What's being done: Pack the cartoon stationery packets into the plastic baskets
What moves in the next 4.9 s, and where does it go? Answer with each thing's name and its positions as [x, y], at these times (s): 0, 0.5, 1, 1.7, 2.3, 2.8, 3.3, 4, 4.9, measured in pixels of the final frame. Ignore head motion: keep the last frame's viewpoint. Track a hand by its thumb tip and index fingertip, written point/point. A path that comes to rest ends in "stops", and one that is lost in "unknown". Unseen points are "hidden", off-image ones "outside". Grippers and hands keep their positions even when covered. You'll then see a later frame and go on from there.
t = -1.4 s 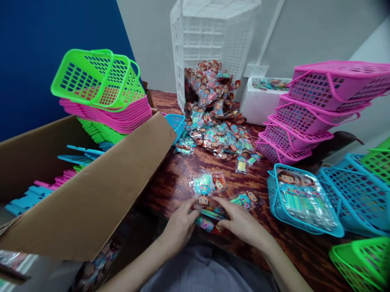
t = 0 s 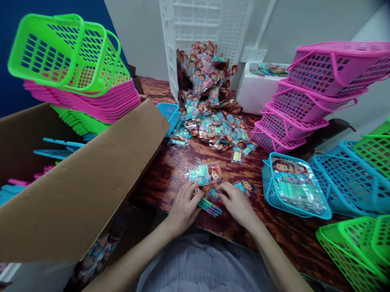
bunch of cartoon stationery packets: [210, 204] [214, 198] [212, 205] [208, 212] [209, 208] [210, 209] [211, 213] [211, 213] [219, 227]
stationery packet with brown-haired cartoon figure: [243, 187] [243, 187] [243, 187] [243, 187] [243, 187] [243, 187] [243, 187] [243, 187] [227, 181]
left hand: [197, 203]/[205, 194] [204, 208]/[204, 198] [203, 213]/[209, 206] [197, 213]/[206, 197] [197, 213]/[192, 188] [198, 215]/[191, 191] [197, 218]/[193, 194] [198, 219]/[193, 194] [206, 219]/[212, 217]
right hand: [220, 193]/[216, 194] [234, 185]/[238, 182] [233, 198]/[229, 192] [216, 215]/[212, 202] [217, 220]/[210, 198] [220, 220]/[213, 196] [223, 226]/[215, 199] [224, 225]/[215, 200] [227, 184]/[225, 182]

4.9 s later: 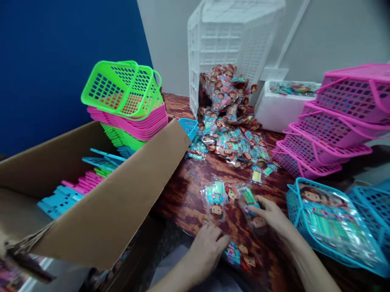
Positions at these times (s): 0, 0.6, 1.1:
bunch of cartoon stationery packets: [238, 255] [228, 239] [219, 228]
stationery packet with brown-haired cartoon figure: [252, 207] [211, 196] [236, 201]
stationery packet with brown-haired cartoon figure: [216, 204] [216, 204] [236, 201]
left hand: [224, 243]/[230, 241] [214, 237]/[222, 235] [208, 227]/[216, 223]
right hand: [247, 206]/[244, 204] [217, 200]/[215, 196] [247, 211]/[239, 191]

